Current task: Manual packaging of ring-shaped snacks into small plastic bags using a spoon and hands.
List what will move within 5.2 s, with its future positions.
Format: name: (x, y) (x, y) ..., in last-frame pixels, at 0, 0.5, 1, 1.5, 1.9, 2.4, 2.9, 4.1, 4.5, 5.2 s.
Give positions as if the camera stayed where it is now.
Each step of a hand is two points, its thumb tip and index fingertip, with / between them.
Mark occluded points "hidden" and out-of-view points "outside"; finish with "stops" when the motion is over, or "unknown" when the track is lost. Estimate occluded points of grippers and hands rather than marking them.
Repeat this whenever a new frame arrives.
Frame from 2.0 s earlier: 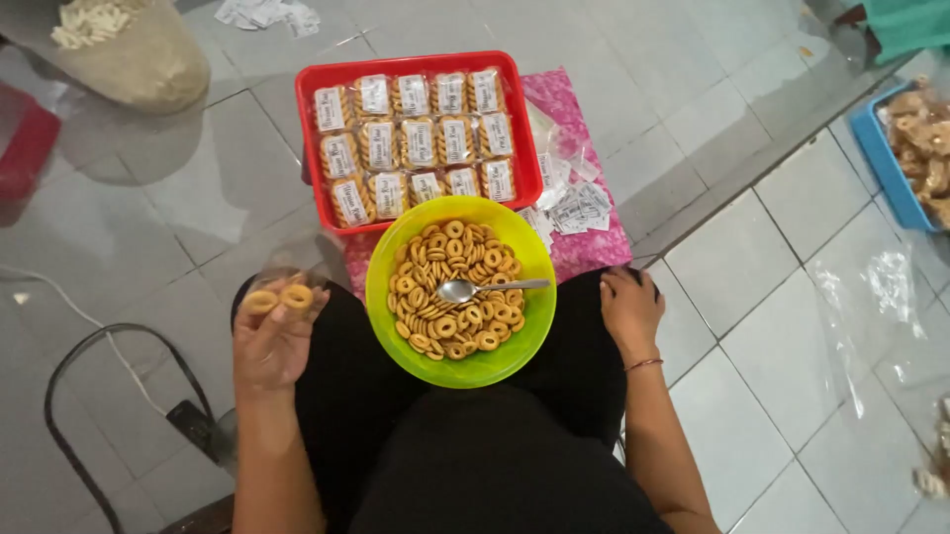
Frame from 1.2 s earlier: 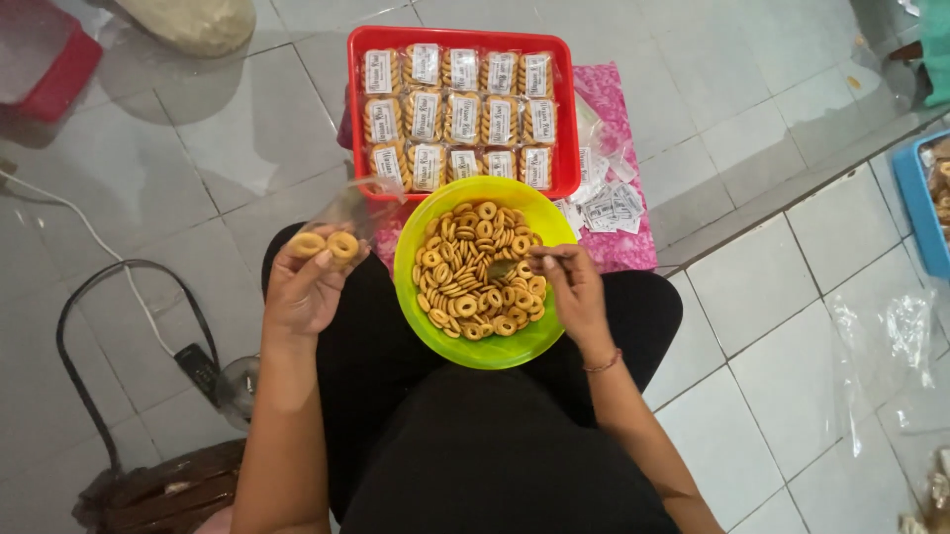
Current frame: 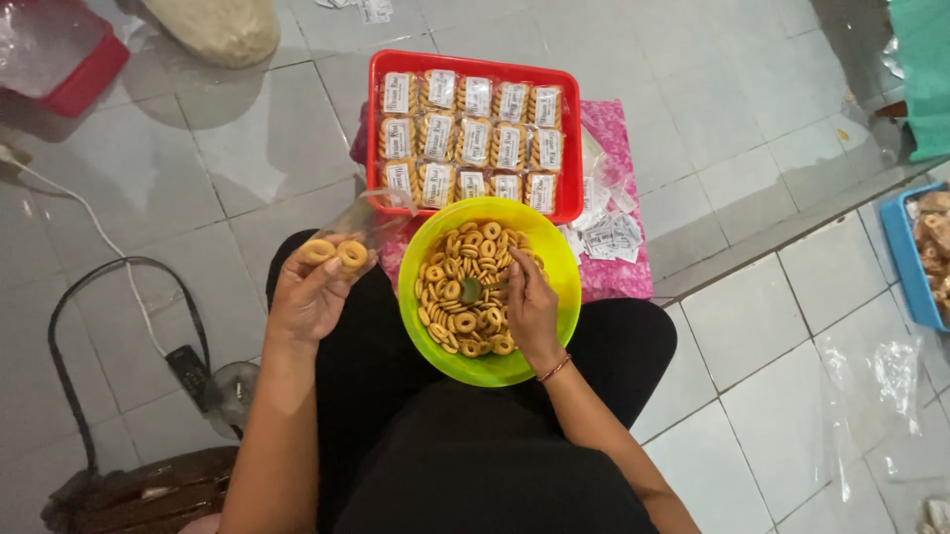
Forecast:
metal spoon: (493, 277) (519, 290) (605, 266) (542, 292) (590, 282) (602, 305) (592, 294) (482, 290) (512, 273) (484, 269)
small clear plastic bag of ring snacks: (347, 240) (373, 254) (461, 269) (491, 286) (514, 294) (522, 302) (513, 294) (385, 249) stops
left hand: (341, 261)/(336, 239) (375, 267)/(373, 238) (442, 291)/(438, 274) (487, 305)/(483, 286) (497, 324)/(494, 292) (507, 328)/(508, 297) (504, 313)/(503, 291) (378, 269)/(368, 250) stops
right hand: (518, 268)/(512, 248) (579, 274)/(565, 261) (702, 270)/(693, 243) (577, 303)/(569, 274) (701, 322)/(684, 286) (725, 335)/(709, 295) (700, 328)/(681, 296) (510, 297)/(493, 293) (555, 273)/(541, 257) (501, 281)/(493, 261)

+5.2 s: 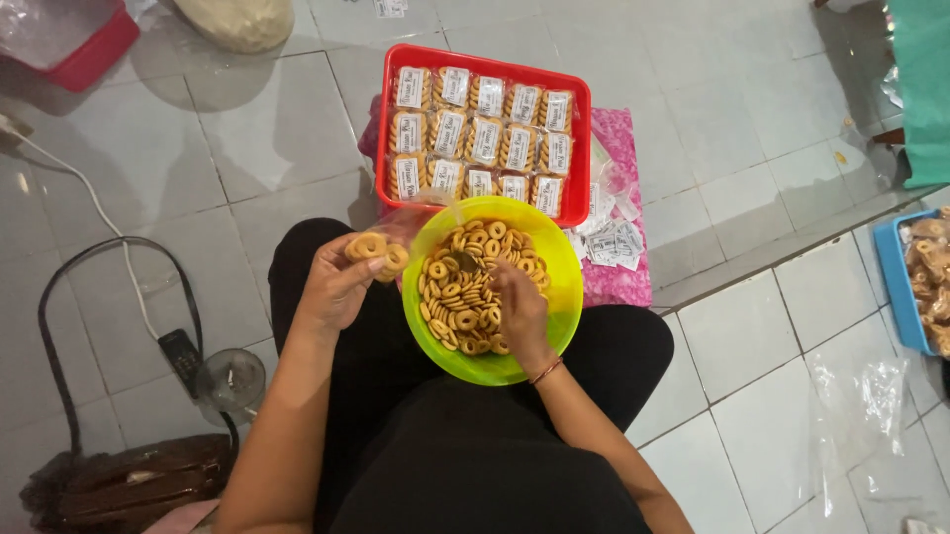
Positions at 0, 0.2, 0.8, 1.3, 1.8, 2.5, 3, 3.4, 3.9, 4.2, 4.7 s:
metal spoon: (484, 266) (492, 270) (524, 290) (538, 285) (521, 296) (585, 261) (539, 251) (499, 259) (603, 252) (579, 287) (574, 282)
small clear plastic bag of ring snacks: (392, 240) (393, 239) (391, 240) (391, 243) (394, 241) (424, 248) (428, 258) stops
left hand: (386, 263)/(377, 242) (387, 262)/(378, 242) (383, 264)/(374, 244) (383, 265)/(375, 242) (387, 262)/(379, 242) (408, 273)/(402, 249) (418, 281)/(413, 257) (418, 283)/(414, 257) (412, 282)/(406, 257) stops
right hand: (503, 277)/(496, 258) (532, 266)/(518, 251) (552, 313)/(549, 293) (586, 294)/(575, 275) (571, 287)/(557, 276) (677, 258)/(657, 241) (611, 245)/(590, 223) (566, 281)/(549, 255) (688, 274)/(675, 250) (611, 283)/(606, 264) (605, 273)/(599, 255)

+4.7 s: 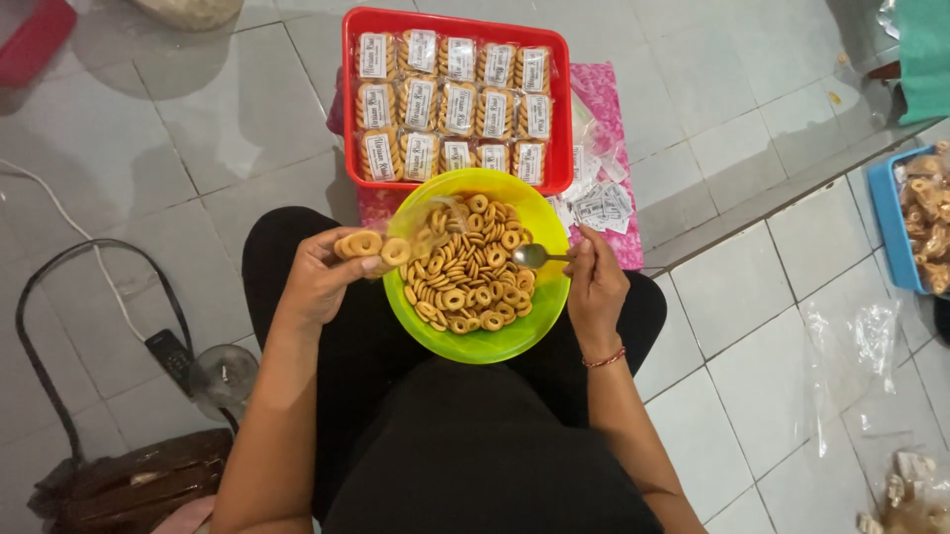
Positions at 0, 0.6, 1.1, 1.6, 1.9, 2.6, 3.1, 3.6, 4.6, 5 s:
metal spoon: (555, 257) (532, 247) (522, 253) (502, 254) (504, 256) (572, 251) (533, 287) (556, 283) (564, 284) (566, 285)
small clear plastic bag of ring snacks: (398, 240) (398, 241) (397, 242) (397, 242) (397, 240) (448, 257) (479, 279) (495, 291) (486, 286) (487, 285)
left hand: (381, 266)/(372, 240) (381, 267)/(374, 241) (381, 266)/(374, 241) (382, 266)/(374, 241) (381, 265)/(373, 240) (439, 285)/(433, 257) (470, 309)/(469, 283) (484, 321)/(485, 290) (479, 313)/(485, 297) (479, 307)/(484, 292)
right hand: (587, 245)/(581, 226) (570, 245)/(562, 224) (568, 248)/(556, 232) (544, 250)/(531, 235) (560, 244)/(544, 235) (655, 246)/(633, 222) (587, 298)/(577, 276) (664, 299)/(619, 283) (670, 293)/(644, 272) (660, 297)/(633, 277)

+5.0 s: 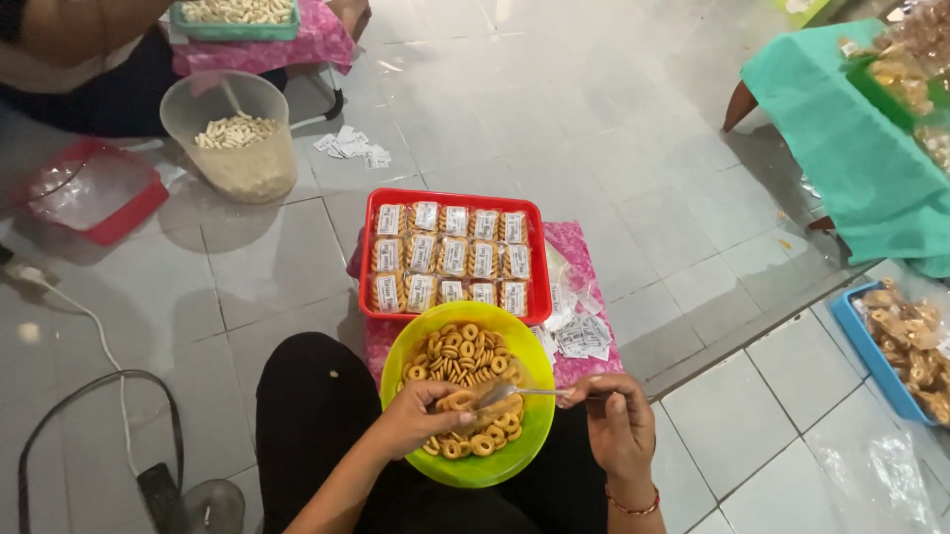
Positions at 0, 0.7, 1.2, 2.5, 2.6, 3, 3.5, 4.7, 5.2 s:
metal spoon: (537, 392) (544, 395) (540, 398) (481, 355) (479, 355) (535, 390) (511, 412) (497, 343) (494, 394)
small clear plastic bag of ring snacks: (475, 400) (480, 405) (477, 408) (364, 356) stops
left hand: (467, 421)/(473, 407) (471, 426)/(479, 409) (471, 430)/(479, 415) (370, 378)/(365, 357) stops
right hand: (617, 397)/(593, 382) (621, 397)/(598, 385) (614, 399)/(591, 386) (521, 364)/(507, 349) (513, 365)/(499, 350) (544, 369)/(542, 351) (532, 380)/(518, 384) (520, 358)/(507, 344) (508, 405)/(500, 394)

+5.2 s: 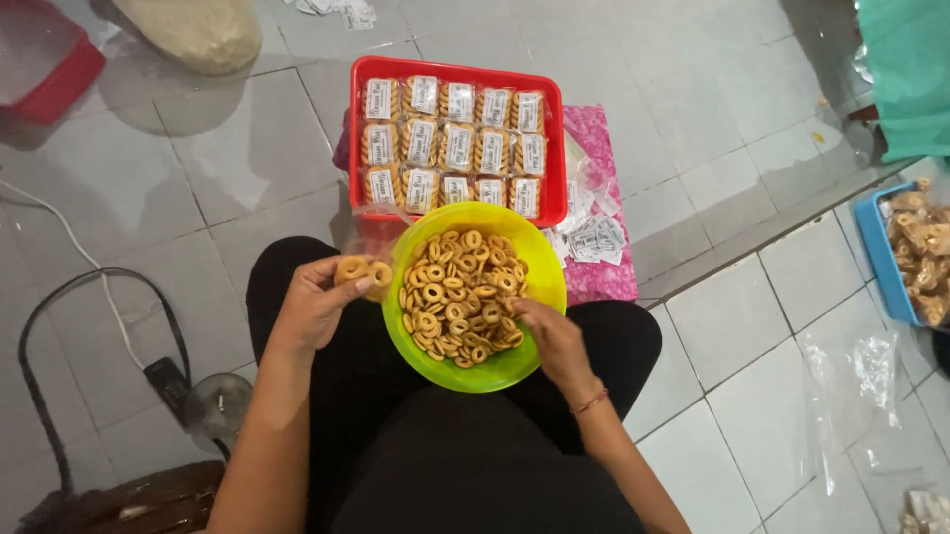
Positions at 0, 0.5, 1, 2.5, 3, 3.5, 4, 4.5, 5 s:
metal spoon: (508, 304) (520, 299) (517, 279) (528, 276) (525, 284) (546, 272) (545, 253) (519, 271) (580, 259)
small clear plastic bag of ring snacks: (367, 261) (369, 262) (369, 263) (373, 264) (372, 263) (400, 271) (431, 279) (444, 274) (414, 255)
left hand: (373, 285)/(370, 261) (375, 285)/(371, 264) (378, 286)/(374, 264) (377, 285)/(373, 264) (378, 284)/(375, 261) (397, 288)/(395, 266) (423, 303)/(423, 280) (432, 302)/(436, 278) (404, 282)/(410, 259)
right hand: (523, 316)/(514, 304) (532, 286)/(520, 288) (574, 264)/(558, 262) (571, 285)/(551, 273) (566, 275)/(548, 272) (622, 261)/(595, 257) (627, 248)/(597, 239) (583, 288)/(554, 275) (664, 271)/(637, 259)

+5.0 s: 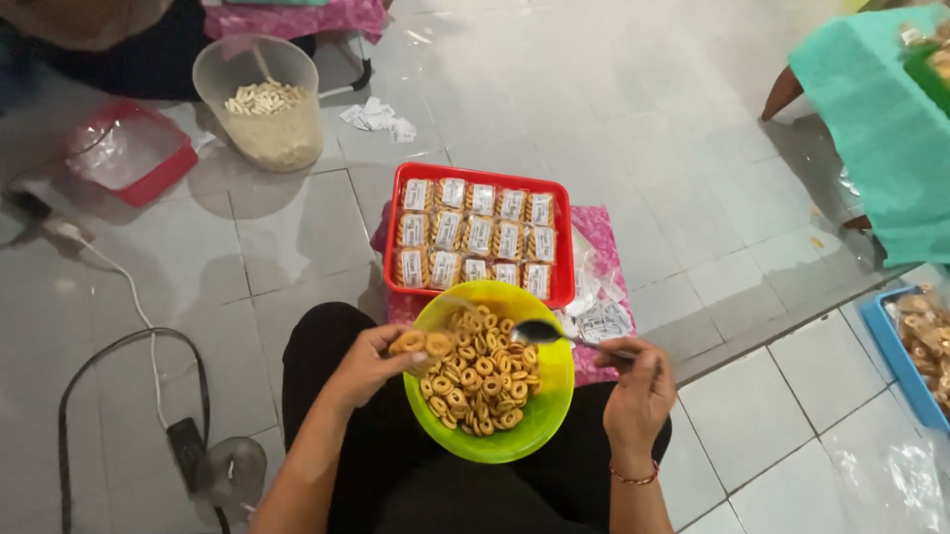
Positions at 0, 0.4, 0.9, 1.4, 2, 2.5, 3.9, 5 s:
metal spoon: (576, 341) (535, 354) (500, 335) (504, 338) (501, 338) (497, 358) (534, 355) (525, 355)
small clear plastic bag of ring snacks: (429, 335) (384, 319) (386, 323) (388, 320) (390, 322) (390, 326) (466, 377) (481, 374)
left hand: (418, 359)/(424, 339) (387, 339)/(381, 319) (390, 345)/(387, 326) (392, 343)/(389, 326) (390, 345)/(389, 328) (396, 344)/(394, 324) (460, 402)/(464, 378) (479, 402)/(486, 376)
right hand: (650, 353)/(626, 343) (569, 358)/(551, 354) (547, 349)/(522, 341) (551, 350)/(524, 344) (545, 346)/(520, 342) (548, 354)/(528, 353) (603, 344)/(577, 343) (596, 387)/(571, 368)

